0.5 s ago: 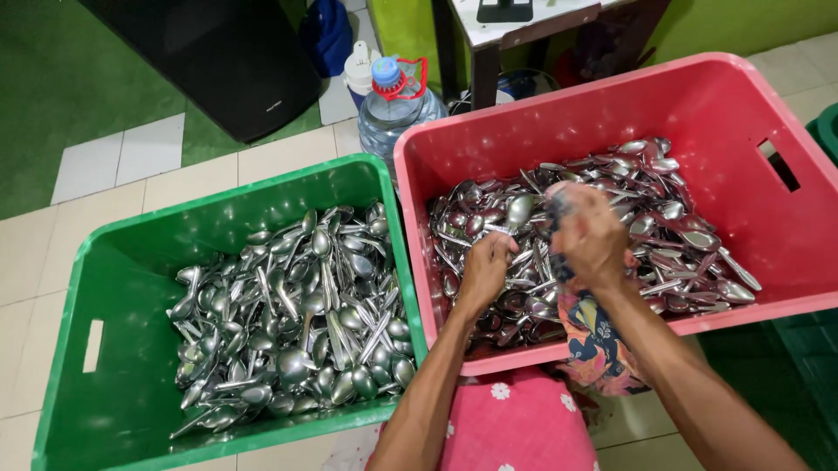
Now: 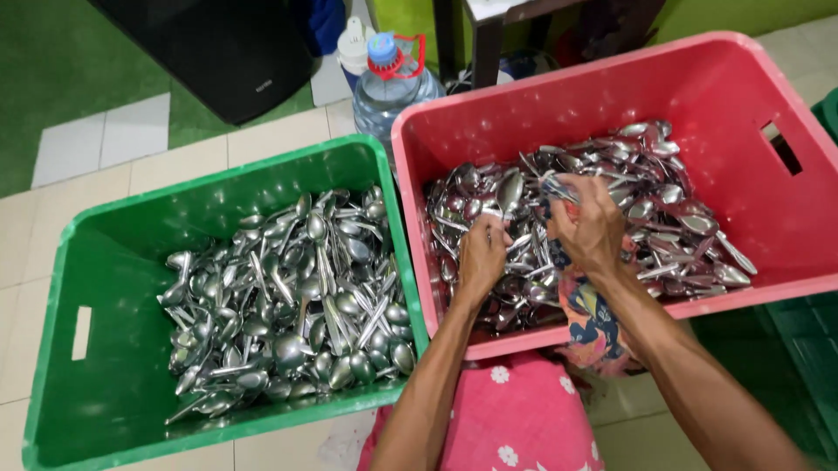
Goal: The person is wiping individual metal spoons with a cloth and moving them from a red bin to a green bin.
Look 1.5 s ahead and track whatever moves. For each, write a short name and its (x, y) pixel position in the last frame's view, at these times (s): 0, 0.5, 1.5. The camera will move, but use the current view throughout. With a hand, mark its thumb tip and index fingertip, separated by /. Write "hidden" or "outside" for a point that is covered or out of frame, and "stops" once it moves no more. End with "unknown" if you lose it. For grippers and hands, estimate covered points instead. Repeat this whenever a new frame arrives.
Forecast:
floral patterned cloth: (584, 301) (584, 299) (574, 277)
right hand: (557, 201)/(560, 184) (528, 211)/(528, 201) (591, 193)/(583, 203)

